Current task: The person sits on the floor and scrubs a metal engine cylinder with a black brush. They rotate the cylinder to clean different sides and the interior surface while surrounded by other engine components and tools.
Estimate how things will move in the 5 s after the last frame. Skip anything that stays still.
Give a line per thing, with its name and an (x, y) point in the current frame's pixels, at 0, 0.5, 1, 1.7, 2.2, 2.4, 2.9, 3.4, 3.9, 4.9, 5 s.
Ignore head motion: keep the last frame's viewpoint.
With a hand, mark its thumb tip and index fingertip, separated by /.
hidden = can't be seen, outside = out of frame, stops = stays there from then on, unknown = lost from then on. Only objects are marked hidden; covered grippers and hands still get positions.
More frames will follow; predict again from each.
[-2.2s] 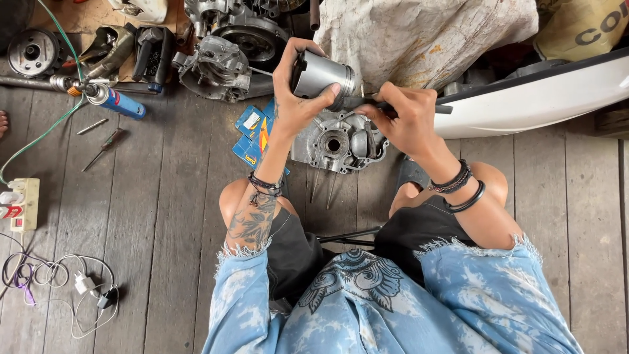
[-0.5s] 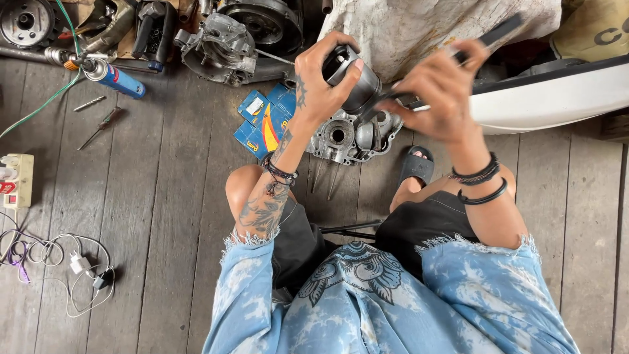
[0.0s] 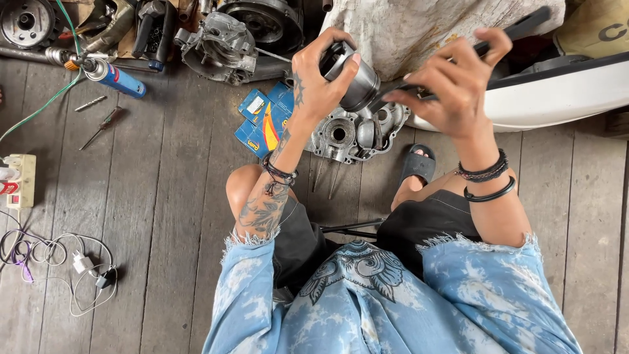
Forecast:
silver metal piston cylinder: (352, 79) (354, 77) (359, 84) (358, 79) (355, 80) (356, 79) (361, 84) (364, 93) (361, 91) stops
black brush: (458, 61) (440, 73) (420, 80) (455, 59) (450, 60) (411, 83) (445, 65) (454, 56) (438, 69) (439, 78) (429, 86)
left hand: (358, 55)/(355, 51) (359, 57)/(355, 54) (369, 65)/(365, 60) (368, 54)/(351, 62) (363, 57)/(347, 60) (363, 57)/(347, 58) (368, 79)/(370, 60) (364, 86)/(372, 67) (362, 82)/(372, 65) stops
right hand: (378, 104)/(404, 85) (370, 113)/(395, 94) (364, 113)/(384, 106) (380, 92)/(409, 82) (375, 94)/(406, 84) (350, 116)/(380, 107) (392, 104)/(411, 85) (407, 79)/(427, 75) (402, 93)/(417, 80) (390, 115)/(409, 98) (377, 124)/(398, 107)

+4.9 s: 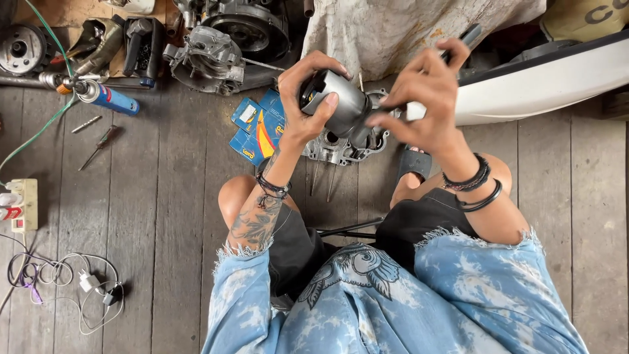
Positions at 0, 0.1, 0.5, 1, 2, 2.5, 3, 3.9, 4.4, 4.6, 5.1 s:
silver metal piston cylinder: (336, 101) (336, 100) (337, 100) (333, 96) (332, 100) (311, 57) (336, 62) (346, 68) (344, 67) (353, 63) (354, 67)
black brush: (415, 83) (405, 91) (398, 99) (417, 84) (419, 71) (415, 52) (416, 44) (411, 57) (423, 50) (426, 58) (430, 58)
left hand: (336, 93)/(346, 76) (336, 91)/(344, 74) (336, 87)/(344, 71) (329, 80)/(337, 66) (322, 84)/(339, 72) (299, 62)/(334, 60) (310, 52)/(360, 70) (322, 57)/(368, 77) (317, 52)/(365, 76) (322, 55)/(364, 66) (355, 85)/(338, 50)
right hand: (368, 123)/(388, 104) (357, 133)/(378, 114) (347, 142)/(366, 120) (362, 128)/(385, 107) (384, 94)/(400, 83) (401, 47)/(394, 58) (383, 64)/(392, 51) (380, 82)/(390, 62) (388, 75)/(402, 59) (391, 82)/(402, 64) (394, 75)/(406, 60)

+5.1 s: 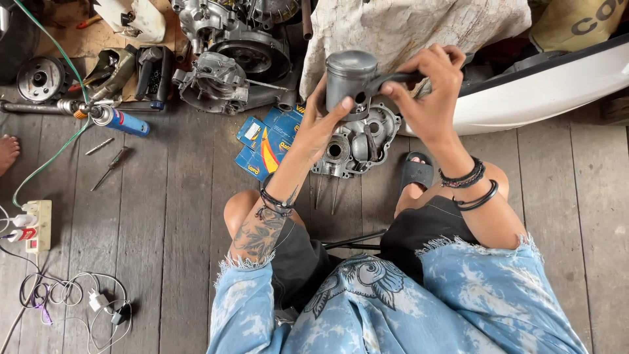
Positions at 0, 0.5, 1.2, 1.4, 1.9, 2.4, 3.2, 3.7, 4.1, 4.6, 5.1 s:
silver metal piston cylinder: (350, 85) (344, 89) (341, 90) (351, 89) (331, 82) (336, 92) (323, 88) (325, 96) (327, 95) (328, 94) (323, 98)
black brush: (419, 75) (408, 87) (411, 78) (407, 85) (397, 95) (399, 92) (380, 104) (382, 104) stops
left hand: (350, 101)/(335, 70) (363, 114)/(345, 71) (363, 114)/(330, 52) (347, 112)/(338, 54) (327, 92)/(317, 63) (342, 91)/(315, 67) (324, 84)/(320, 73) (334, 86)/(315, 69) (315, 59)/(316, 61) (328, 83)/(314, 78) (336, 85)/(310, 72)
right hand: (385, 91)/(397, 77) (377, 104)/(389, 88) (381, 95)/(395, 81) (376, 101)/(389, 86) (355, 123)/(375, 103) (355, 113)/(376, 98) (343, 126)/(361, 109) (346, 122)/(365, 105) stops

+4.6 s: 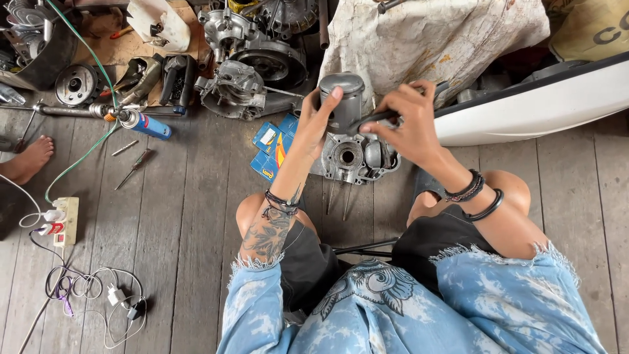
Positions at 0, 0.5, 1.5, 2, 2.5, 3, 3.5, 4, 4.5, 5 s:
black brush: (397, 110) (396, 109) (410, 99) (411, 101) (411, 101) (401, 107) (402, 111) (407, 100) (414, 95) (411, 101)
left hand: (341, 91)/(328, 87) (349, 93)/(324, 81) (343, 92)/(347, 82) (344, 97)/(347, 85) (347, 98)/(333, 95) (343, 91)/(332, 78) (341, 95)/(330, 79) (346, 98)/(336, 78) (347, 99)/(337, 78) (350, 103)/(336, 78)
right hand: (359, 130)/(379, 115) (357, 129)/(379, 115) (367, 122)/(386, 110) (366, 122)/(387, 109) (370, 119)/(391, 108) (362, 130)/(382, 117) (365, 136)/(384, 119) (367, 131)/(387, 113) (371, 124)/(395, 107) (369, 124)/(389, 108)

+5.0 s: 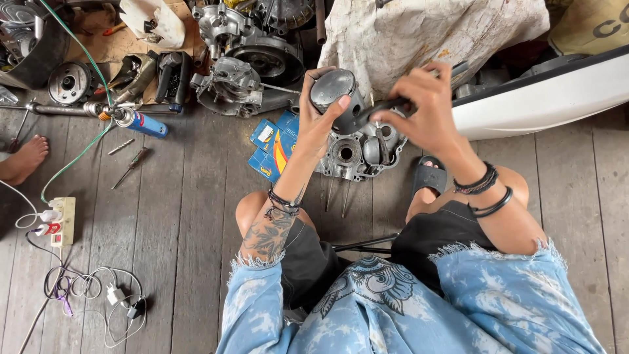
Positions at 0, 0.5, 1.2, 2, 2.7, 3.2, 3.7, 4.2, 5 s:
silver metal piston cylinder: (338, 100) (346, 106) (349, 113) (352, 109) (348, 98) (337, 99) (341, 104) (339, 103) (331, 105)
black brush: (411, 96) (412, 99) (407, 105) (423, 90) (409, 96) (400, 99) (403, 101) (402, 99) (396, 107)
left hand: (350, 99)/(335, 74) (358, 102)/(348, 79) (355, 109)/(356, 88) (349, 101)/(353, 80) (354, 94)/(345, 68) (340, 89)/(333, 69) (344, 90)/(340, 73) (348, 92)/(339, 73) (351, 93)/(334, 78)
right hand: (369, 121)/(389, 104) (369, 128)/(390, 107) (372, 131)/(387, 111) (382, 116)/(401, 100) (366, 123)/(389, 106) (358, 124)/(383, 108) (362, 124)/(385, 109) (363, 122)/(385, 109) (355, 130)/(377, 115)

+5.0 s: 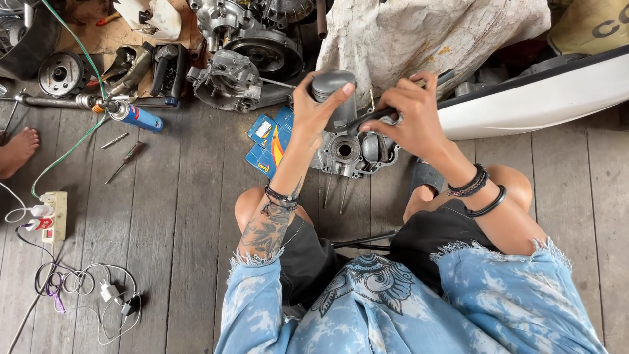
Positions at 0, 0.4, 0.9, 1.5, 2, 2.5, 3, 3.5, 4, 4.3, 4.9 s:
silver metal piston cylinder: (335, 100) (343, 103) (329, 96) (326, 93) (336, 92) (348, 94) (343, 92) (340, 82) (346, 72) (344, 72) (350, 67)
black brush: (401, 103) (405, 97) (399, 101) (410, 89) (418, 86) (402, 99) (409, 96) (401, 106) (410, 101) (407, 98) (397, 110)
left hand: (356, 89)/(338, 73) (362, 90)/(343, 74) (347, 82)/(320, 70) (343, 80)/(316, 69) (340, 78)/(322, 61) (353, 86)/(342, 65) (345, 83)/(337, 62) (346, 80)/(318, 51) (338, 80)/(319, 59) (324, 80)/(321, 67) (338, 85)/(322, 66)
right hand: (359, 126)/(381, 111) (363, 117)/(386, 103) (352, 129)/(381, 111) (355, 116)/(380, 100) (366, 105)/(394, 93) (362, 126)/(381, 108) (361, 121)/(385, 103) (361, 113)/(387, 105) (370, 101)/(394, 104) (381, 93)/(395, 81) (380, 95)/(383, 97)

